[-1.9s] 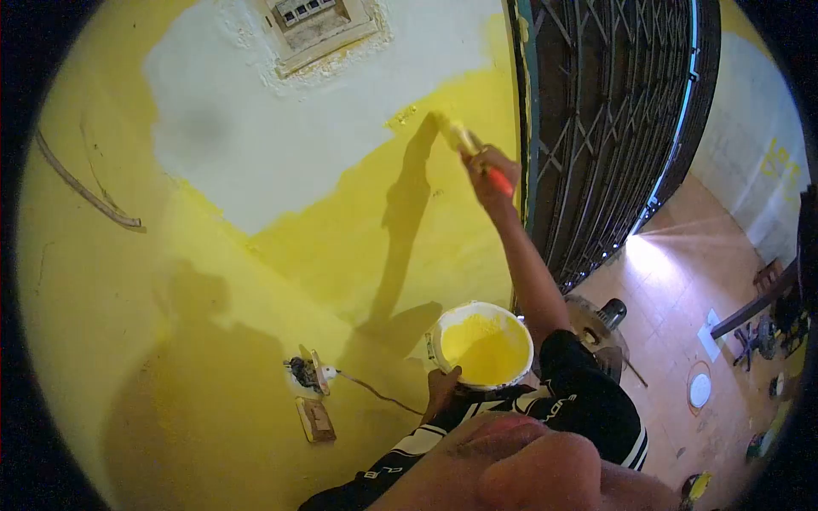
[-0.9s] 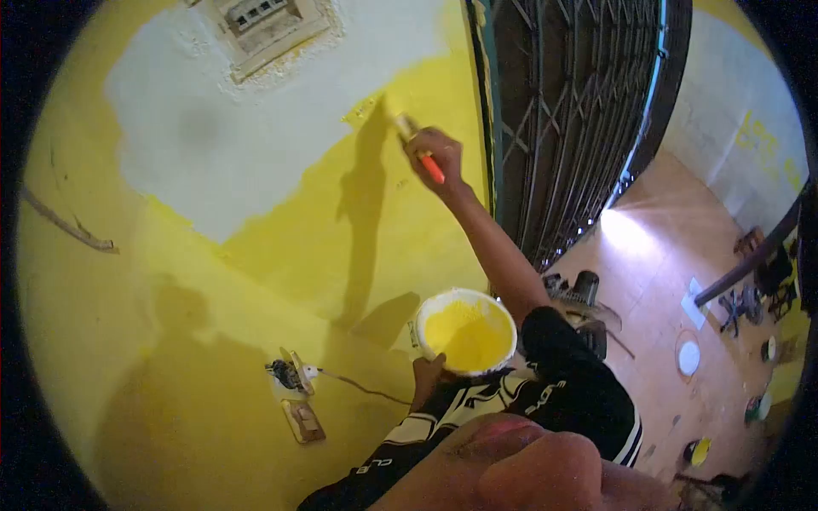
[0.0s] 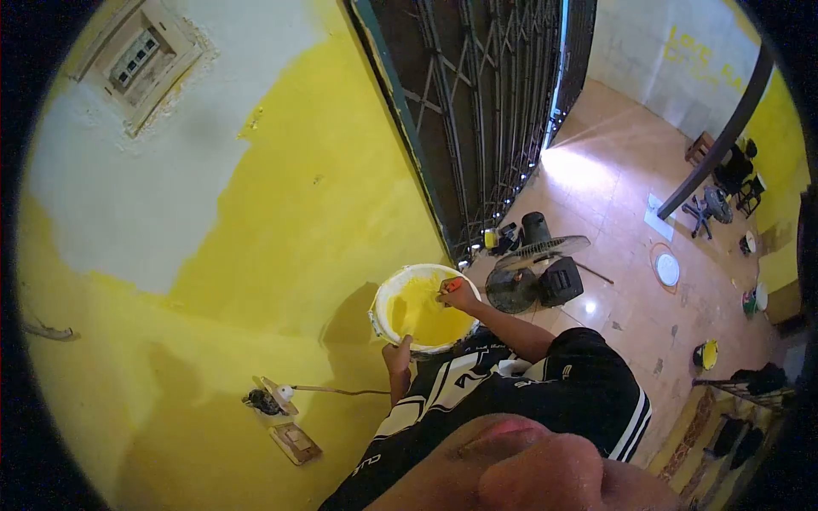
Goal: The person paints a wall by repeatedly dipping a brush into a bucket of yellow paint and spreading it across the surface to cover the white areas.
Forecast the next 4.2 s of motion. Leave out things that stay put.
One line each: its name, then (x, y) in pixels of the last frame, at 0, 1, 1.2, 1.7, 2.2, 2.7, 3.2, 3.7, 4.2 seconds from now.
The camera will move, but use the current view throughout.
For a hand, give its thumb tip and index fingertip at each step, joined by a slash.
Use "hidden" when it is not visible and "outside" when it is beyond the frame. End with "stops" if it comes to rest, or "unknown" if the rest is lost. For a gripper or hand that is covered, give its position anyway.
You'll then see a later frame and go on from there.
paintbrush with orange handle: (444, 291) (461, 291) (461, 290) (460, 289) (458, 288) (458, 289) (453, 290) (460, 289) (462, 291)
white bucket of yellow paint: (426, 309) (439, 307) (439, 306) (438, 305) (438, 305) (439, 304) (442, 302) (449, 301) (453, 302)
left hand: (411, 336)/(408, 342) (422, 337)/(420, 341) (422, 336)/(421, 341) (421, 335)/(421, 341) (421, 335)/(419, 340) (421, 335)/(420, 341) (423, 333)/(422, 338) (428, 333)/(425, 337) (431, 333)/(430, 337)
right hand: (437, 298)/(446, 295) (453, 298)/(461, 293) (453, 297)/(461, 292) (450, 295)/(456, 289) (450, 294)/(458, 291) (450, 294)/(457, 291) (447, 297)/(453, 293) (457, 297)/(460, 294) (459, 298)/(464, 297)

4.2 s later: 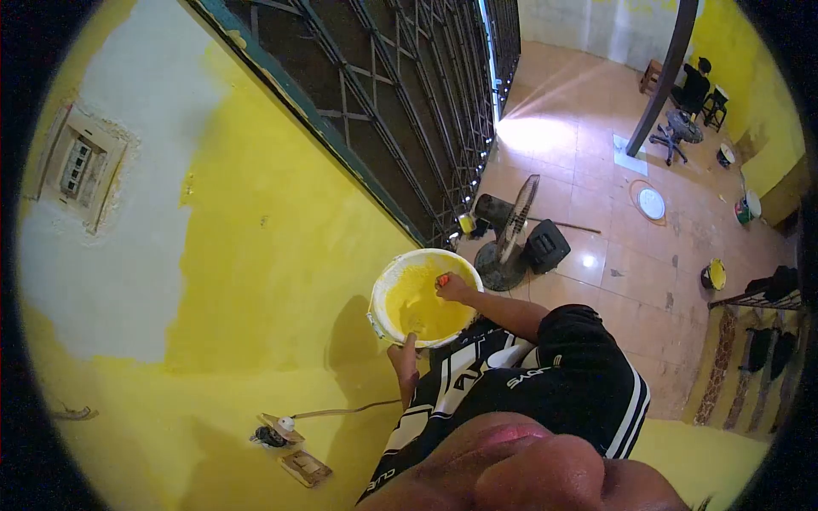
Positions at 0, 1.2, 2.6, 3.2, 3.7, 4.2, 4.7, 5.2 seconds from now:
paintbrush with orange handle: (437, 285) (410, 291) (407, 274) (371, 237) (201, 220) (253, 117) (182, 290) (201, 196)
white bucket of yellow paint: (426, 299) (415, 298) (407, 301) (402, 313) (394, 324) (399, 319) (396, 323) (393, 323)
left hand: (412, 334)/(413, 339) (408, 334)/(409, 338) (400, 335)/(403, 340) (393, 346)/(394, 348) (388, 352)/(391, 358) stops
right hand: (436, 292)/(441, 290) (410, 293)/(414, 294) (402, 278)/(407, 276) (378, 231)/(382, 231) (204, 230)/(203, 232) (245, 128)/(247, 133) (196, 291)/(189, 292) (202, 204)/(203, 207)

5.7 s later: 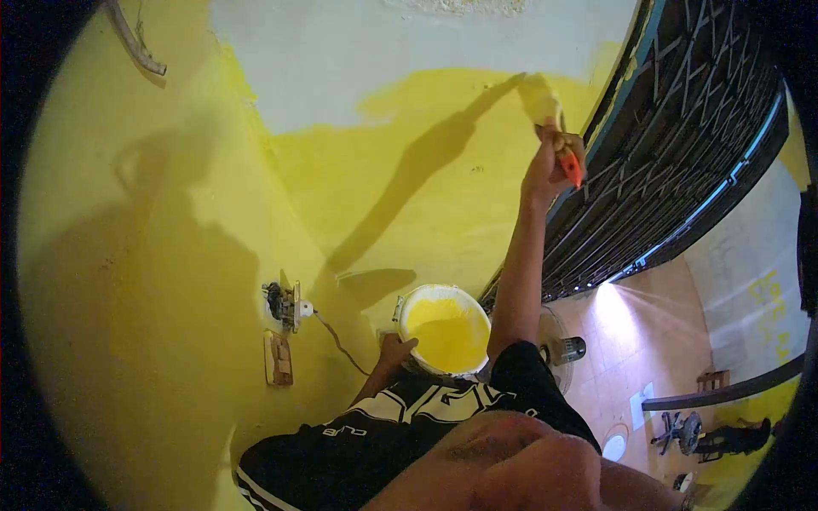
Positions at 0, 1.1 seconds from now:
paintbrush with orange handle: (557, 133) (503, 127)
right hand: (542, 124)/(546, 136) (490, 125)/(495, 135)

